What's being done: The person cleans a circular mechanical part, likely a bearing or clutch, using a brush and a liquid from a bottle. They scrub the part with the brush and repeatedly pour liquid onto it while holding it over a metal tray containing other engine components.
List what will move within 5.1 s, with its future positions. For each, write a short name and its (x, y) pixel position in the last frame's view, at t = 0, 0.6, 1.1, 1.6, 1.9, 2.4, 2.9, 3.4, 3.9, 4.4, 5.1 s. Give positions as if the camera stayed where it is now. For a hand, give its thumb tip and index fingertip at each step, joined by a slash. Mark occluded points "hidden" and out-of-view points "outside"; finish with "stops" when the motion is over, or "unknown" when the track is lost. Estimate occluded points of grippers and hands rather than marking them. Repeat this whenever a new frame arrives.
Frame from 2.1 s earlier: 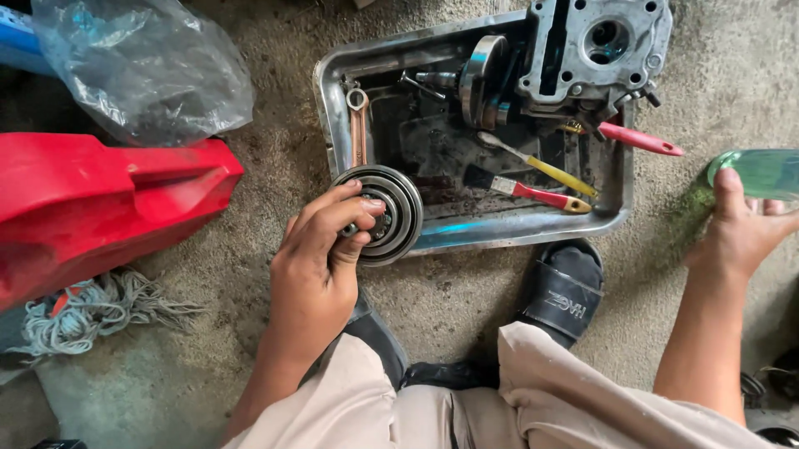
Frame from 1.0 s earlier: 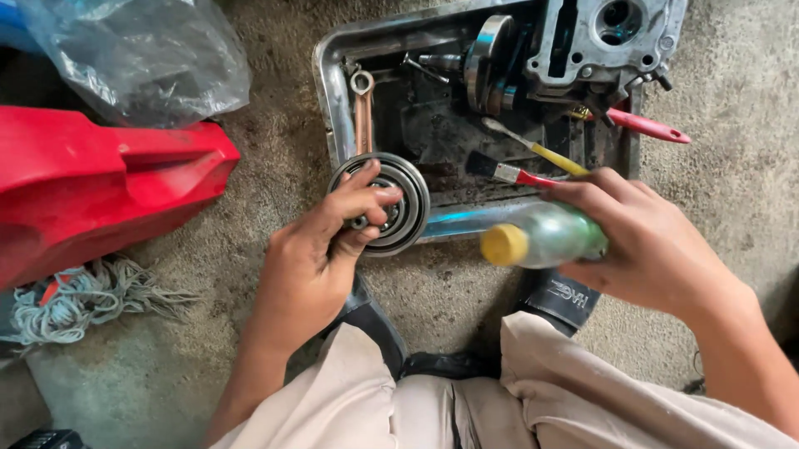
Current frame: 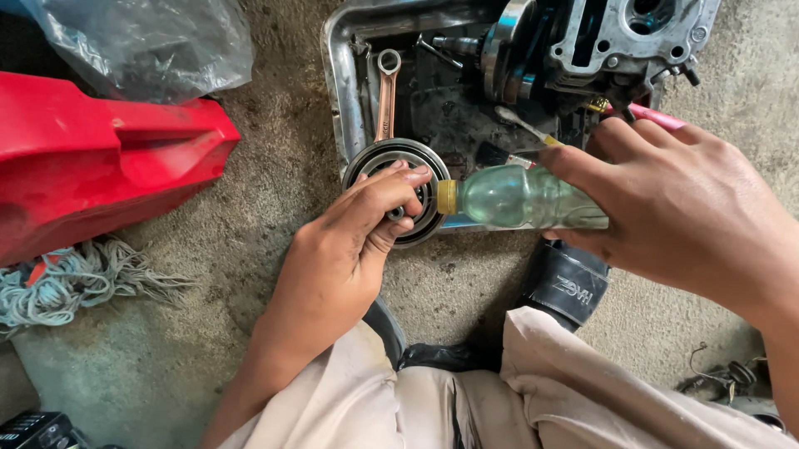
clear plastic bottle with yellow cap: (527, 198) (532, 201) (535, 196) (531, 192) (771, 177) (776, 185) (767, 192) stops
left hand: (406, 228)/(417, 195) (413, 228)/(428, 191) (416, 235)/(436, 191) (416, 227)/(419, 208) (410, 231)/(423, 207) (407, 233)/(419, 207) (405, 241)/(420, 214) (403, 219)/(411, 201) (393, 219)/(402, 202) (375, 201)/(382, 183) (372, 204)/(381, 186)
right hand: (556, 240)/(558, 157) (577, 233)/(560, 146) (584, 222)/(564, 139) (546, 221)/(552, 142) (732, 168)/(782, 168) (735, 180)/outside (478, 258)/(413, 167) (499, 318)/(433, 302) (465, 233)/(397, 161) (502, 280)/(435, 212) (553, 264)/(527, 255)

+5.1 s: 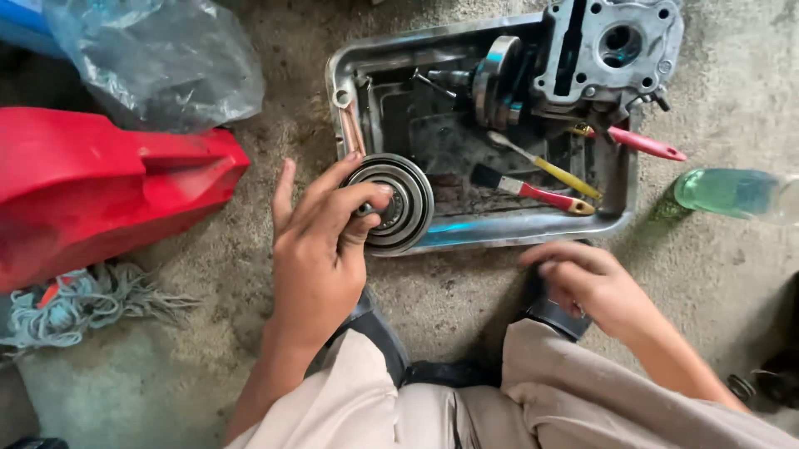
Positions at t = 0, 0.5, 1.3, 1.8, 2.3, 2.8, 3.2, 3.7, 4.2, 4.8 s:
crankshaft half with bearing and connecting rod: (386, 203) (393, 205) (386, 204) (390, 203) (388, 201) (394, 204) (401, 207) (390, 201) (395, 196) (389, 201)
clear plastic bottle with yellow cap: (747, 195) (740, 190) (523, 228) (525, 224) (721, 195) (727, 206) (716, 202) stops
left hand: (376, 211)/(383, 194) (397, 225)/(398, 210) (400, 215)/(398, 203) (403, 220)/(402, 206) (398, 218)/(399, 204) (399, 227)/(408, 207) (414, 227)/(416, 212) (396, 212)/(399, 200) (396, 210)/(399, 200) (383, 218)/(389, 205)
right hand: (549, 272)/(525, 263) (731, 202)/(753, 198) (574, 264)/(556, 184) (566, 260)/(556, 186) (724, 211)/(731, 199) (703, 217)/(734, 200) (493, 244)/(478, 168) (509, 303)/(473, 193) (463, 289)/(422, 187) (487, 321)/(420, 291)

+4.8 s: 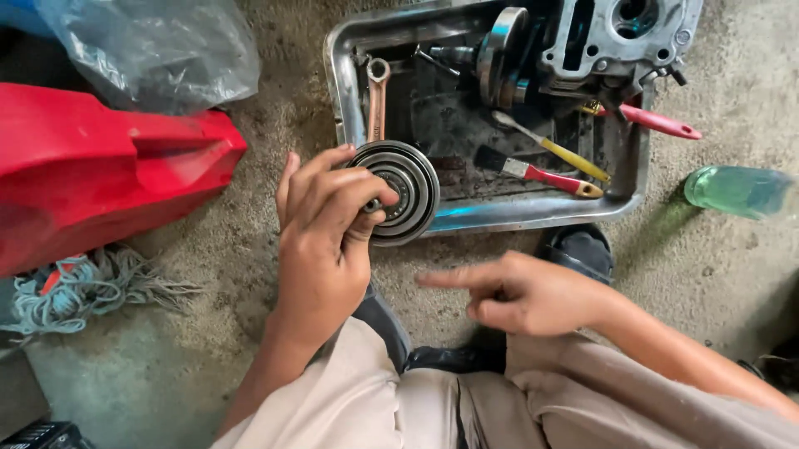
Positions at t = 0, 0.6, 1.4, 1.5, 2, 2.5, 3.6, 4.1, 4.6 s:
clear plastic bottle with yellow cap: (747, 191) (747, 191) (747, 191) (747, 191) (740, 193) (550, 227) (506, 211) (725, 172) (723, 184)
left hand: (384, 209)/(389, 196) (379, 210)/(387, 195) (366, 213)/(366, 194) (358, 214)/(362, 198) (368, 217)/(374, 201) (398, 209)/(399, 195) (398, 210)/(399, 191) (394, 212)/(395, 195) (398, 212)/(401, 195)
right hand: (491, 314)/(422, 283) (459, 247)/(390, 163) (522, 263)/(494, 263) (584, 247)/(566, 243) (738, 195)/(770, 188) (581, 270)/(577, 183) (557, 250)/(535, 164) (725, 171)/(751, 168) (697, 224)/(744, 217)

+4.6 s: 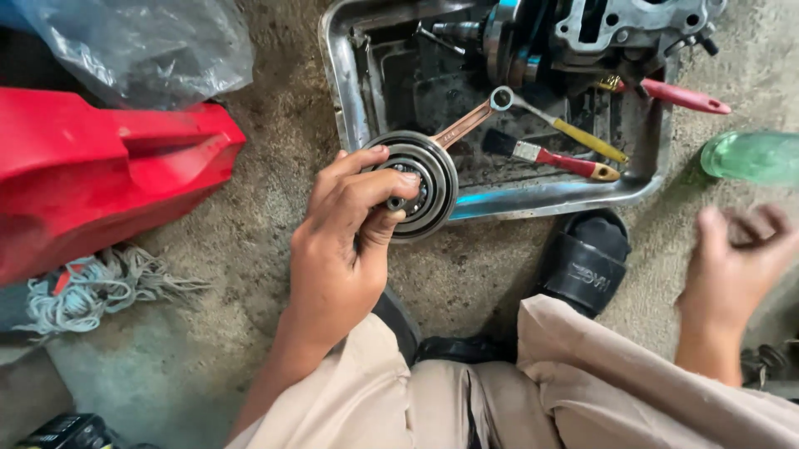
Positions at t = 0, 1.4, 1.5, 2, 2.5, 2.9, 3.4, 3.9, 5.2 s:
crankshaft half with bearing and connecting rod: (406, 185) (386, 184) stops
clear plastic bottle with yellow cap: (758, 157) (758, 157) (758, 157) (758, 157) (758, 157) (758, 157) (636, 212) (509, 233) (746, 177)
left hand: (403, 208)/(407, 190) (376, 196)/(375, 177) (384, 197)/(382, 179) (384, 199)/(384, 179) (374, 196)/(380, 171) (379, 195)/(382, 175) (384, 193)/(387, 170) (393, 196)/(394, 176) (396, 206)/(394, 190)
right hand: (713, 217)/(765, 211) (681, 220)/(705, 219) (703, 211)/(743, 220) (493, 254)/(486, 184) (542, 337)/(504, 253) (698, 213)/outside (637, 281)/(626, 179) (545, 283)/(530, 201) (745, 176)/(766, 171)

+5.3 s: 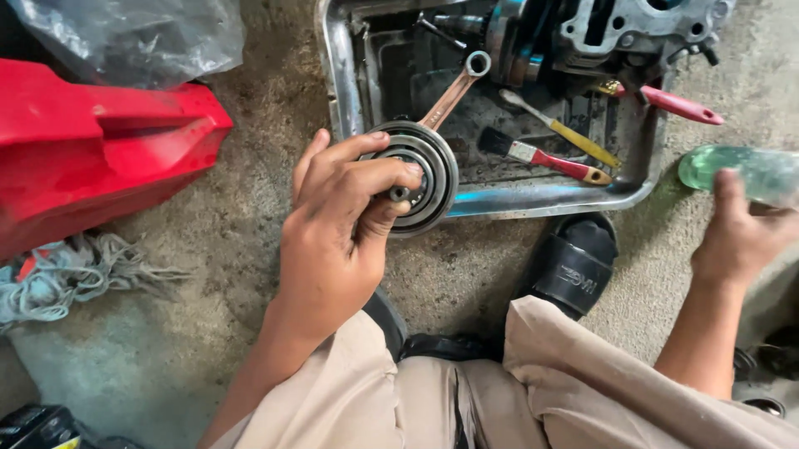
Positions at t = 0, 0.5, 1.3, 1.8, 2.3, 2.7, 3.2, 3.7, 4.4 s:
clear plastic bottle with yellow cap: (750, 173) (782, 177) (782, 177) (782, 177) (793, 200) (559, 218) (536, 200) (554, 186) outside
right hand: (730, 176)/(764, 168) (490, 227)/(464, 105) (513, 331)/(468, 266) (721, 209)/outside (743, 205)/outside (579, 260)/(585, 163) (571, 240)/(571, 141) (572, 228)/(592, 138) (741, 180)/outside

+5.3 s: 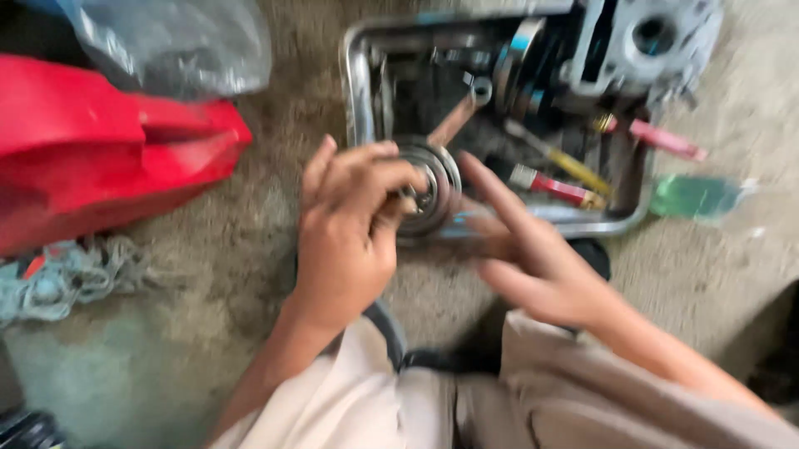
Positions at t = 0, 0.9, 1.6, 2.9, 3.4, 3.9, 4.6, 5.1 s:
crankshaft half with bearing and connecting rod: (412, 187) (406, 193) (396, 195) (400, 195) (403, 194) (416, 192) (419, 207) (406, 194)
clear plastic bottle with yellow cap: (718, 201) (724, 208) (533, 224) (519, 217) (679, 218) (735, 215) (744, 220) (744, 220)
left hand: (409, 201)/(417, 182) (409, 208)/(409, 188) (403, 208)/(403, 186) (410, 210)/(408, 187) (408, 209)/(408, 189) (413, 205)/(414, 185) (419, 218)/(419, 197) (392, 194)/(386, 176)
right hand: (493, 273)/(469, 168) (685, 228)/(771, 208) (559, 265)/(558, 173) (562, 258)/(544, 162) (614, 233)/(683, 173) (694, 209)/(766, 201) (478, 246)/(452, 134) (620, 286)/(616, 265)

